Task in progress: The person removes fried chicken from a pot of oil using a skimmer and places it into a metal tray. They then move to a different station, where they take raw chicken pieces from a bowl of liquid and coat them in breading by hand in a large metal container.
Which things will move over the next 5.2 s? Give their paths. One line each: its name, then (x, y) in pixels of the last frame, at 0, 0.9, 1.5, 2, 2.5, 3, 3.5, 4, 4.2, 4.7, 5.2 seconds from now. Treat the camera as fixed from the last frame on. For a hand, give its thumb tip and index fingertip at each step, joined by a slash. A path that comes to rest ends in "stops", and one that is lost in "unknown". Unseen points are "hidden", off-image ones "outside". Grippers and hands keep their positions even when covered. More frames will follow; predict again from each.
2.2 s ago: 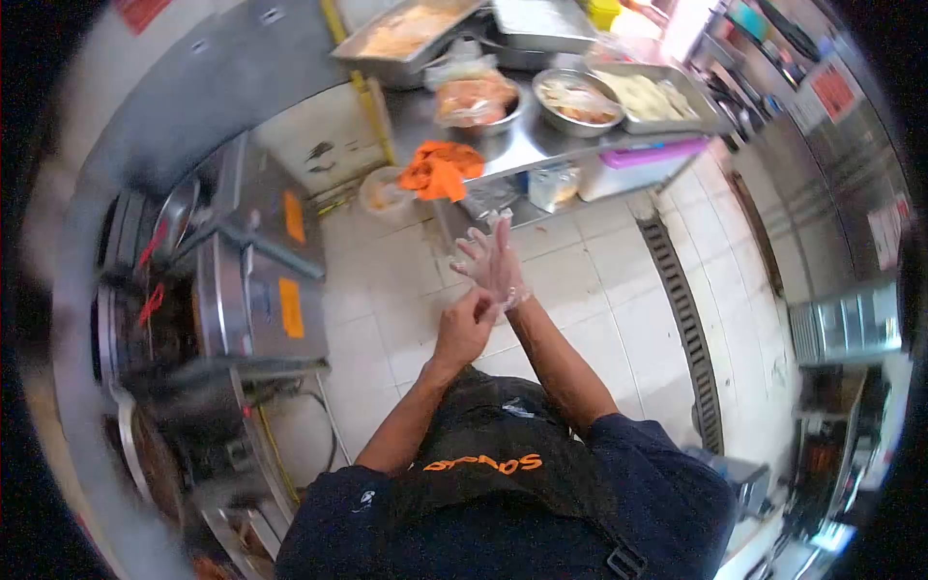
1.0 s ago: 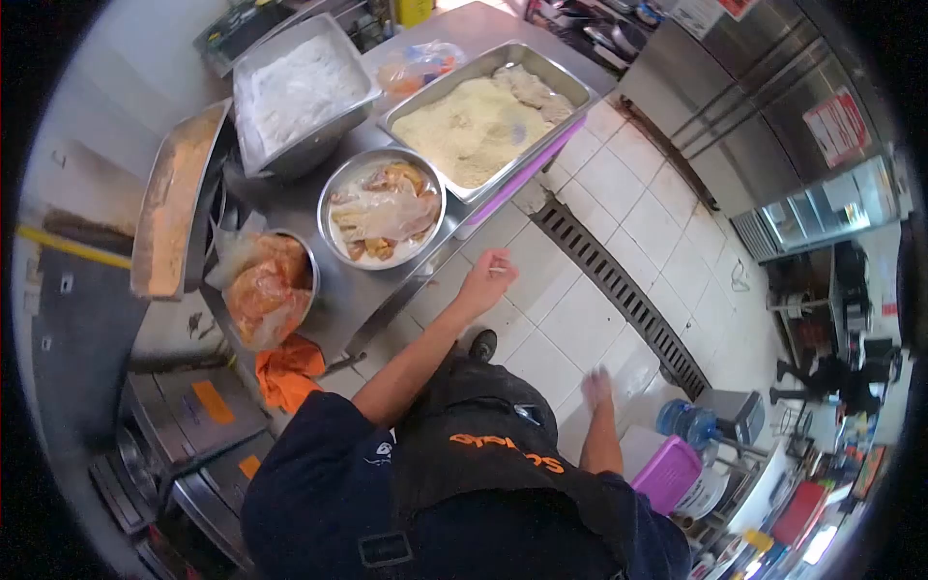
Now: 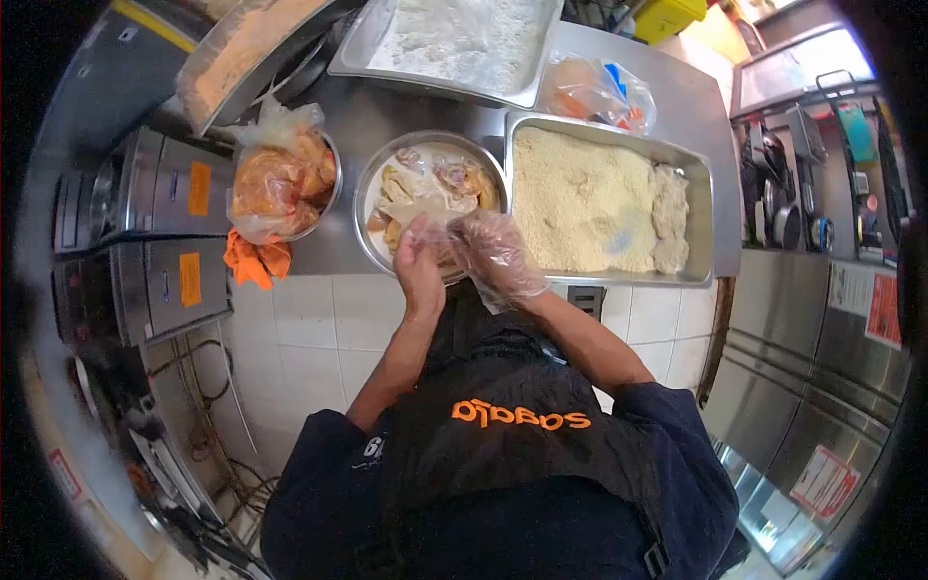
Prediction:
breaded chicken fillet: hidden hidden hidden hidden hidden hidden hidden hidden hidden (589, 198) (600, 182)
left hand: (424, 236)/(423, 218) (393, 200)/(412, 191) (368, 209)/(419, 177) (396, 207)/(424, 188) (435, 220)/(410, 201) (432, 226)/(402, 202) (429, 235)/(409, 221) (426, 225)/(408, 217) (420, 210)/(413, 202) (414, 206)/(413, 196) (388, 219)/(386, 212)
right hand: (461, 240)/(468, 236) (504, 232)/(494, 210) (468, 252)/(468, 246) (466, 272)/(465, 261) (626, 178)/(631, 174) (561, 166)/(573, 168) (560, 188)/(567, 177) (560, 183)/(578, 168) (555, 178)/(580, 163) (580, 210)/(586, 193) (600, 255)/(592, 241)

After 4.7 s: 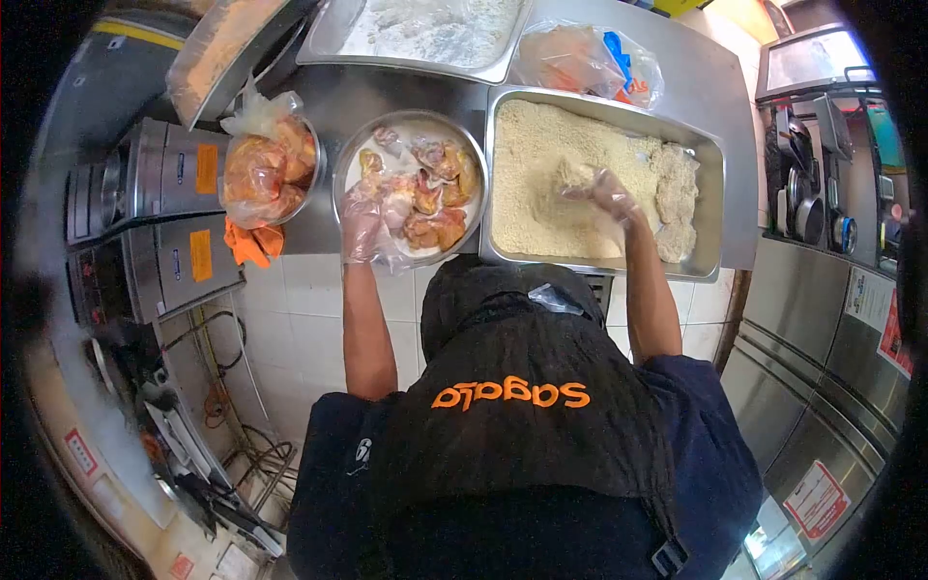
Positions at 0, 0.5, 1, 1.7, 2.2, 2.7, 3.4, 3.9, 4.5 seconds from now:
breaded chicken fillet: (574, 180) (584, 164) (584, 164) (588, 172) (591, 177) (648, 170) (659, 157) (609, 149) (674, 154)
chicken fillet: (389, 200) (375, 195) (374, 180) (391, 183) (403, 189) (395, 188) (393, 197) (393, 205) (391, 197)
left hand: (384, 191)/(385, 180) (361, 204)/(361, 195) (358, 178)/(370, 174) (375, 190)/(387, 188) (398, 191)/(396, 181) (395, 188)/(390, 183) (390, 201)/(389, 188) (393, 208)/(384, 198) (389, 199)/(384, 189)
right hand: (566, 192)/(578, 172) (594, 239)/(588, 223) (574, 171)/(565, 166) (563, 152)/(569, 145) (567, 180)/(583, 171) (632, 168)/(625, 157) (668, 163)/(680, 156) (606, 159)/(621, 146) (690, 161)/(687, 145)

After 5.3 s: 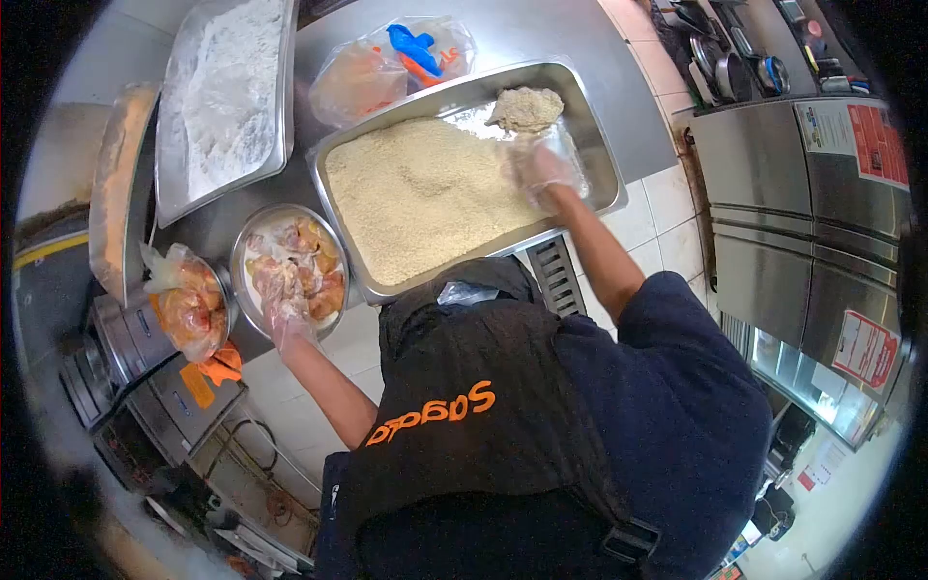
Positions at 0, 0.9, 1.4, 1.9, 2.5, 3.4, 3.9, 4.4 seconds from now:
breaded chicken piece: (534, 162) (485, 159) (543, 142) (534, 133) stops
breaded chicken piece: (550, 185) (550, 185) (550, 185) (524, 179) (580, 160) (556, 176) stops
chicken fillet: (276, 278) (275, 280) (277, 277) (273, 279) (264, 283) (235, 310) (242, 283) (313, 206)
left hand: (281, 284)/(279, 274) (277, 284)/(276, 275) (276, 278)/(275, 269) (269, 284)/(266, 275) (259, 290)/(259, 281) (237, 306)/(234, 299) (240, 286)/(237, 277) (322, 206)/(326, 193)
right hand: (516, 158)/(531, 156) (484, 156)/(492, 148) (553, 122)/(545, 122) (536, 169)/(558, 168) (567, 157)/(582, 156) (422, 190)/(415, 163) (399, 208)/(394, 172) (432, 161)/(441, 135)

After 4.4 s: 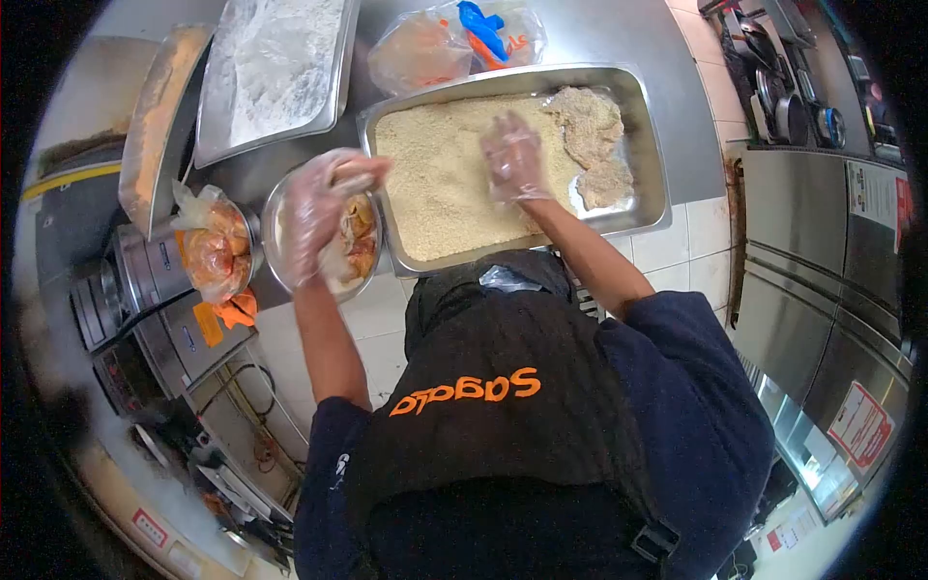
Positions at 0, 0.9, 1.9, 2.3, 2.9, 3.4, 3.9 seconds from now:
chicken fillet: (360, 173) hidden hidden hidden (474, 181) (475, 149) (475, 149)
chicken fillet: (361, 254) (361, 254) (322, 251) (306, 259) (287, 243) (293, 245) (290, 252)
left hand: (368, 175)/(375, 162) (350, 258)/(337, 260) (315, 258)/(308, 252) (302, 274)/(298, 261) (285, 249)/(285, 235) (288, 245)/(291, 237) (280, 247)/(290, 244)
right hand: (486, 146)/(499, 121) (498, 129)/(510, 124) (421, 142)/(440, 134) (427, 165)/(448, 145) (456, 190)/(466, 158) (487, 220)/(493, 200) (446, 161)/(455, 154)

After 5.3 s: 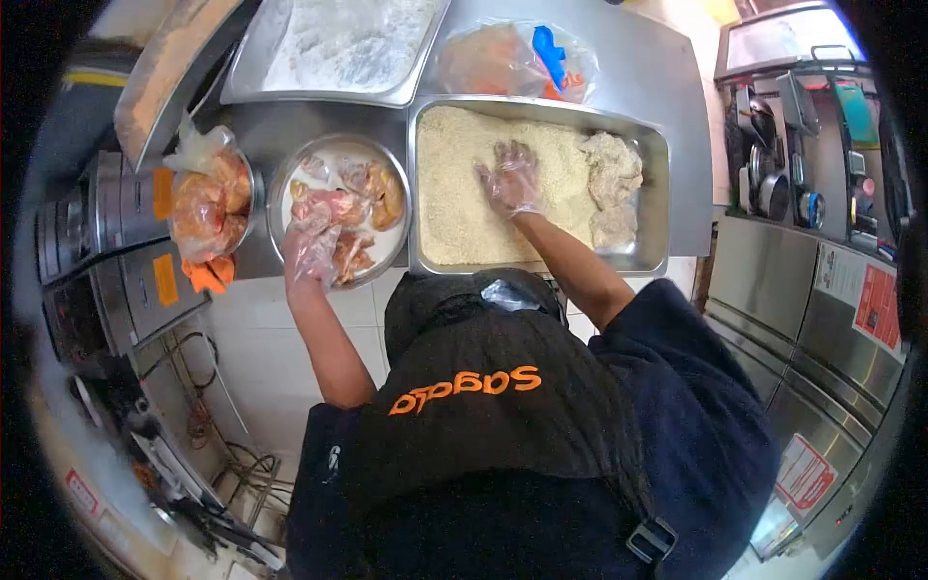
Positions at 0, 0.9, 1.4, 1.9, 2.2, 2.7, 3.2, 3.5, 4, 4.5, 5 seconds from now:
chicken fillet: (514, 168) (514, 168) hidden hidden hidden hidden (563, 183) (617, 182) stops
chicken fillet: (328, 209) (327, 212) (323, 222) (321, 207) (313, 208) (315, 209) (318, 211) (316, 205) (297, 198) (465, 161) (492, 185)
left hand: (318, 203)/(325, 202) (329, 223)/(332, 211) (318, 217)/(320, 201) (318, 216)/(315, 204) (310, 204)/(314, 194) (307, 206)/(319, 200) (313, 200)/(322, 193) (312, 202)/(312, 193) (311, 192)/(312, 185) (477, 176)/(487, 163) (356, 234)/(343, 226)
right hand: (485, 170)/(505, 147) (500, 227)/(497, 225) (504, 157)/(513, 151) (493, 175)/(502, 172) (496, 151)/(507, 148) (502, 164)/(529, 148) (566, 193)/(569, 181) (622, 196)/(621, 196) (455, 186)/(468, 177) (534, 174)/(530, 176) (536, 217)/(543, 232)

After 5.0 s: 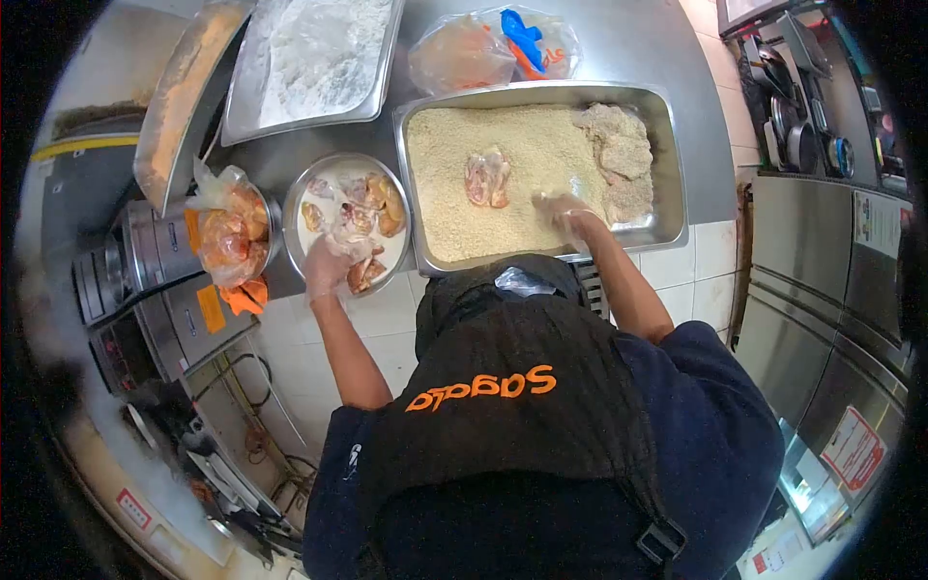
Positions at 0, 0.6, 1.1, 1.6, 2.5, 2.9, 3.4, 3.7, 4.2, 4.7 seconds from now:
chicken fillet: (487, 177) hidden hidden hidden (506, 171) (504, 161) hidden hidden hidden (521, 197)
raw chicken piece: (365, 270) (363, 244) (342, 233) (328, 239) (318, 232) (333, 230) (323, 227) (317, 236) (319, 233) (328, 220)
left hand: (360, 244)/(349, 239) (377, 257)/(357, 241) (345, 236)/(338, 214) (316, 243)/(308, 227) (307, 227)/(314, 220) (319, 225)/(327, 213) (316, 228)/(323, 214) (310, 231)/(318, 217) (306, 228)/(312, 208) (301, 222)/(310, 207)
right hand: (536, 201)/(549, 216) (449, 144)/(466, 140) (462, 163)/(473, 145) (460, 170)/(480, 141) (510, 182)/(516, 156) (476, 201)/(483, 197) (492, 143)/(501, 133) (480, 177)/(485, 160) (474, 164)/(488, 151) (500, 199)/(503, 190)

